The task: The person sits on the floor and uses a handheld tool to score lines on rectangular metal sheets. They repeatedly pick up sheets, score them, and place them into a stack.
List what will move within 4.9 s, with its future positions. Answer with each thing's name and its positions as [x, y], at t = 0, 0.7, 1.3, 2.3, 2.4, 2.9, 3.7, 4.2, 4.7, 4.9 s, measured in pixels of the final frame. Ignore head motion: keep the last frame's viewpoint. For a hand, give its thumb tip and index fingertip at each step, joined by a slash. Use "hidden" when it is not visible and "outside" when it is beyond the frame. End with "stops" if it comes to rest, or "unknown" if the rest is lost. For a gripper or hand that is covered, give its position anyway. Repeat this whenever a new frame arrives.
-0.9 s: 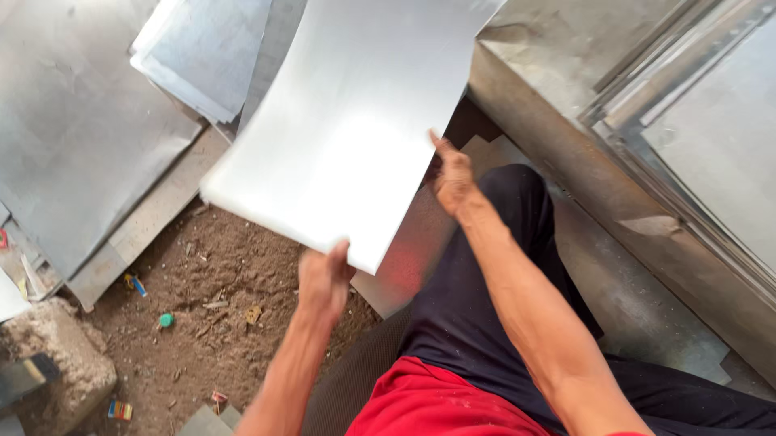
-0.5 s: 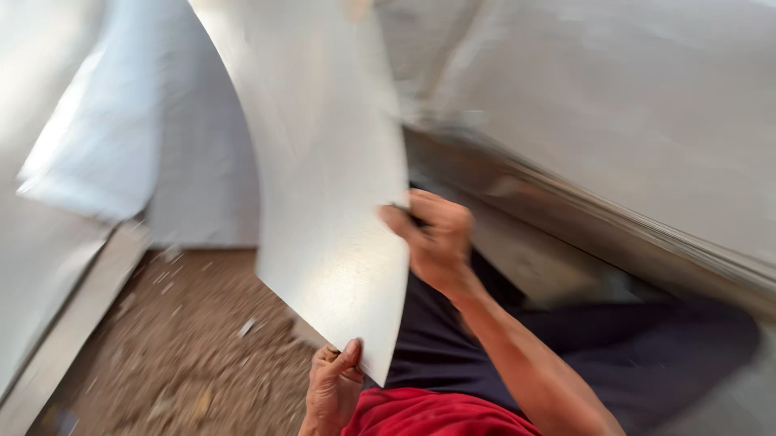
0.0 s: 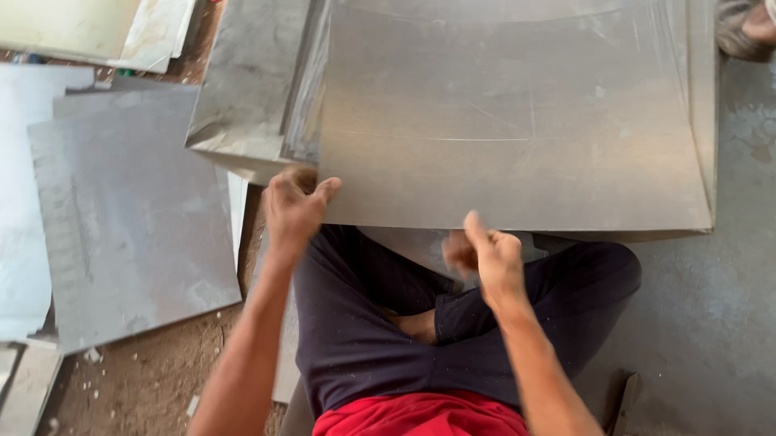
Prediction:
rectangular metal sheet: [509, 109] [402, 123] [402, 123] [402, 123] [402, 123] [402, 123] hidden hidden hidden hidden
rectangular metal sheet: [136, 218] [136, 218] [128, 263] [170, 326] [166, 326] [293, 184] [341, 144] stops
rectangular metal sheet: hidden hidden hidden [3, 212] [3, 212] [3, 212] [3, 212] [113, 254] [92, 248] [114, 264]
left hand: [332, 177]/[324, 179] [201, 288]/[180, 305] [173, 313]/[169, 317] outside outside [277, 382]/[275, 369] [406, 161]/[401, 160] [188, 305]/[190, 318] [129, 322]/[138, 330] [161, 372]/[183, 371]
right hand: [469, 226]/[460, 246] [414, 240]/[417, 239] [327, 280]/[322, 273] [204, 269]/[199, 279] [198, 250]/[197, 277] [364, 242]/[366, 241] [524, 205]/[529, 211] [308, 299]/[313, 298] [208, 275]/[216, 273] [226, 243]/[220, 260]

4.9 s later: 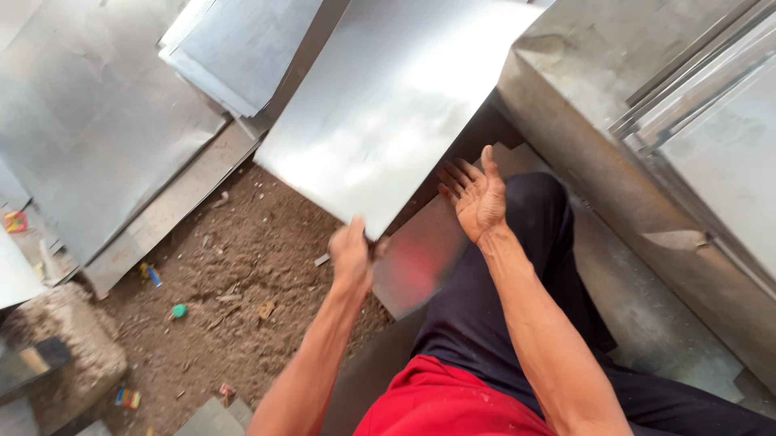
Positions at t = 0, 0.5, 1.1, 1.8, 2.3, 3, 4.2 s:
rectangular metal sheet: [394, 103] [459, 116] outside outside outside outside hidden
rectangular metal sheet: hidden [416, 69] [416, 69] [416, 69] [405, 75] [387, 203] outside
left hand: [358, 217]/[373, 229] [402, 313]/[407, 318] [767, 214]/[739, 207] [469, 176]/[449, 173] [408, 168]/[399, 181] [366, 335]/[374, 332] outside
right hand: [488, 154]/[453, 158] [513, 219]/[511, 204] outside outside [560, 274]/[564, 263] [432, 198]/[438, 198] outside

